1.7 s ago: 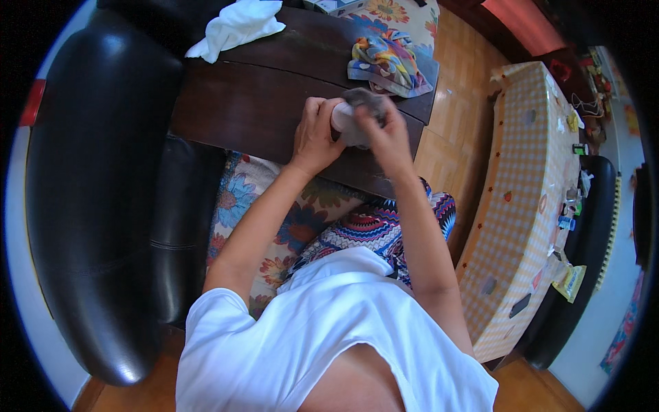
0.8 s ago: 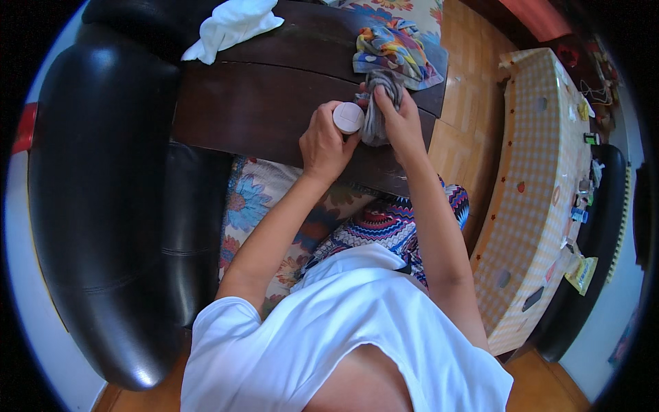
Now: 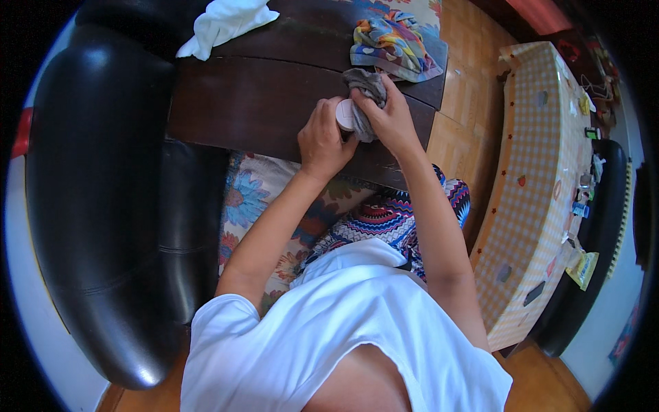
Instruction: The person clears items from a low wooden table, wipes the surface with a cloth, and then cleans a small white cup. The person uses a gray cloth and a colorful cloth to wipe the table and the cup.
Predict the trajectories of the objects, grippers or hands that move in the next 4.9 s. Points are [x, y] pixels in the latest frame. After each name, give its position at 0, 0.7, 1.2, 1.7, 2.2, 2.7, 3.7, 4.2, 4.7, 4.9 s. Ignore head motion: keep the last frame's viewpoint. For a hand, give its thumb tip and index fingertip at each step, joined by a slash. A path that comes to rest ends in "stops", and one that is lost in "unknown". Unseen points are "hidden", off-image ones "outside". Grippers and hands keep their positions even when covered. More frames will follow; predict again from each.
gray cloth: [364, 99] [366, 113] [351, 112] [366, 115] [361, 120] [366, 122] [392, 131] [381, 111] [360, 111] [382, 109]
left hand: [351, 130]/[343, 100] [352, 130]/[341, 102] [351, 129]/[343, 103] [356, 128]/[345, 102] [353, 128]/[343, 103] [353, 133]/[344, 100] [360, 127]/[349, 99] [364, 130]/[356, 101] [361, 126]/[351, 101] [366, 123]/[354, 99]
right hand: [353, 97]/[360, 88] [359, 109]/[362, 97] [360, 132]/[350, 107] [371, 145]/[353, 118] [353, 124]/[347, 96] [357, 126]/[351, 99] [417, 118]/[416, 104] [368, 145]/[354, 122] [353, 136]/[343, 110] [365, 149]/[355, 122]

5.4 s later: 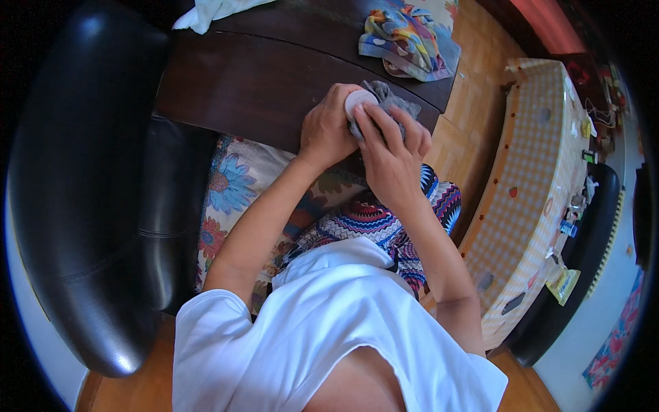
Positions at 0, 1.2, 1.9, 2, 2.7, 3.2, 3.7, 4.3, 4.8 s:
clear toothpick jar with white lid: [359, 106] [357, 108] [355, 103] [358, 108] [378, 137] [388, 140] [393, 135] [394, 131] [393, 149]
gray cloth: [389, 107] [381, 109] [376, 125] [379, 136] [401, 163] [410, 165] [419, 167] [419, 162] [414, 160]
left hand: [366, 118]/[358, 93] [367, 117]/[357, 93] [357, 137]/[368, 86] [355, 139]/[374, 87] [374, 161]/[372, 64] [374, 172]/[375, 57] [393, 173]/[371, 69] [396, 167]/[388, 116] [400, 175]/[392, 123]
right hand: [362, 141]/[358, 110] [368, 135]/[363, 106] [368, 117]/[380, 111] [375, 120]/[387, 114] [400, 158]/[380, 90] [415, 163]/[387, 96] [423, 157]/[409, 82] [415, 142]/[408, 82] [412, 143]/[402, 100]

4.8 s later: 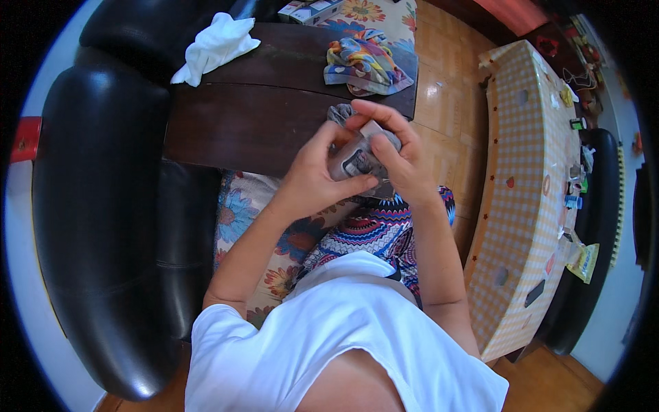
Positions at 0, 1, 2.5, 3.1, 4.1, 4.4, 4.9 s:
gray cloth: [373, 158] [375, 159] [366, 160] [364, 159] [354, 156] stops
left hand: [369, 176]/[354, 133] [364, 171]/[358, 112] [363, 182]/[350, 123] [363, 179]/[349, 121] [360, 173]/[349, 114] [355, 175]/[355, 113] [345, 175]/[353, 127]
right hand: [364, 143]/[353, 111] [377, 135]/[366, 110] [364, 143]/[368, 130] [363, 150]/[354, 108] [362, 149]/[364, 120] [356, 148]/[362, 121] [348, 141]/[365, 127]

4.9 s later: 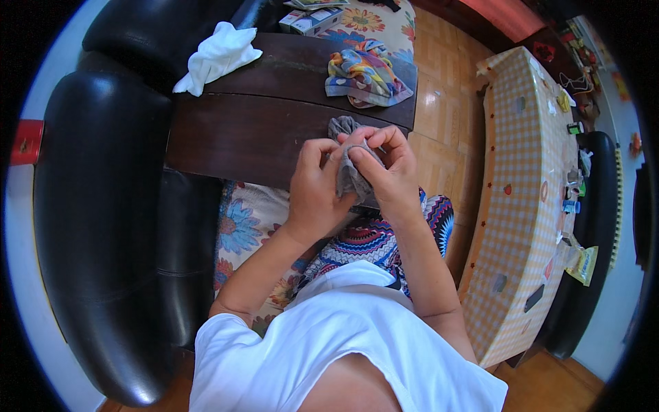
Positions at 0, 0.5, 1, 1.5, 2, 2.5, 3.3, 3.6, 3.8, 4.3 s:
clear toothpick jar with white lid: [352, 158] [335, 160] [328, 152] [324, 158] [325, 159] [317, 158] [317, 158] [317, 158] [312, 159] [308, 152]
gray cloth: [355, 170] [354, 182] [355, 153] [349, 157] [351, 163] [343, 169] [352, 138] [352, 143] [361, 142] [365, 144]
left hand: [347, 187]/[355, 140] [351, 192]/[337, 128] [339, 164]/[331, 132] [333, 169]/[326, 141] [336, 165]/[325, 140] [330, 164]/[317, 139] [331, 166]/[320, 139] [331, 166]/[319, 141] [331, 166]/[320, 143] [325, 165]/[313, 134]
right hand: [350, 154]/[367, 140] [360, 162]/[357, 144] [339, 161]/[346, 140] [332, 147]/[338, 140] [356, 142]/[359, 138] [320, 146]/[319, 135] [330, 161]/[313, 148] [336, 169]/[322, 156] [325, 161]/[315, 152] [311, 151]/[312, 139]

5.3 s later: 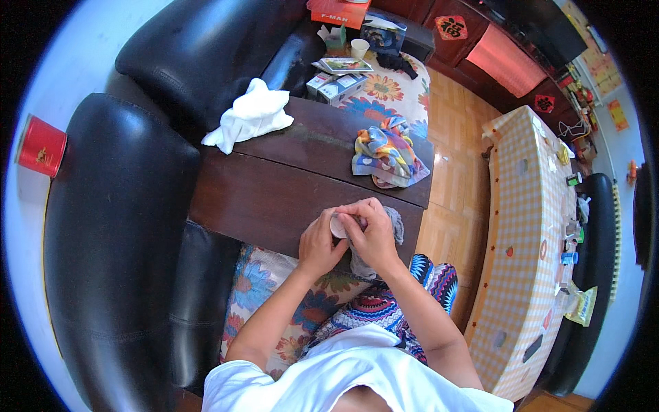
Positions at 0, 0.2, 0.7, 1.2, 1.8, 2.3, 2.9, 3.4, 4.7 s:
gray cloth: [383, 233] [377, 222] [365, 249] [363, 241] [361, 249] [360, 247] [364, 237] [362, 259] [360, 258]
right hand: [345, 220]/[344, 212] [349, 231]/[350, 226] [351, 216]/[350, 211] [358, 226]/[359, 221] [357, 224]/[358, 219] [349, 230]/[352, 225] [350, 234]/[354, 228] [342, 222]/[347, 215] [347, 215]/[349, 211]

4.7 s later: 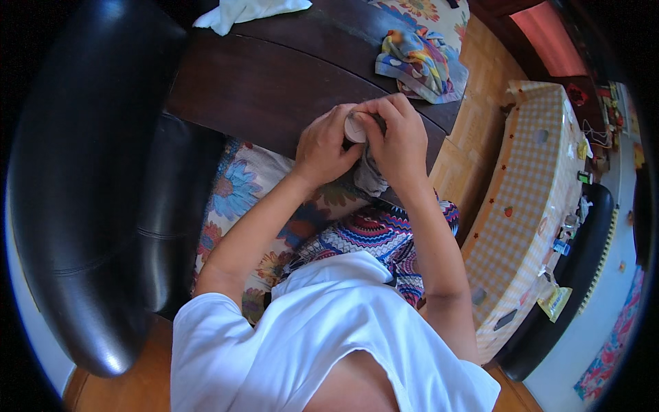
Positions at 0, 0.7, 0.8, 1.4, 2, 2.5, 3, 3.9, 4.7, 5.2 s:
clear toothpick jar with white lid: [354, 130] [348, 131] [358, 126] [352, 129] [356, 129] [358, 129] [356, 128] [348, 119] [344, 127] [342, 111]
gray cloth: [370, 170] [397, 148] [387, 138] [375, 164] [378, 160] [377, 161] [373, 159] [377, 147] [405, 136] [418, 143]
left hand: [362, 138]/[357, 110] [358, 138]/[353, 113] [363, 138]/[358, 112] [360, 139]/[356, 112] [362, 140]/[356, 112] [367, 141]/[360, 112] [364, 139]/[360, 109] [353, 139]/[347, 96] [314, 95]/[358, 92] [306, 94]/[349, 81]
right hand: [363, 116]/[367, 111] [349, 124]/[354, 116] [364, 139]/[368, 131] [355, 117]/[356, 108] [361, 122]/[363, 113] [372, 125]/[373, 118] [368, 131]/[372, 123] [380, 130]/[382, 121] [360, 162]/[360, 155] [356, 118]/[362, 110]

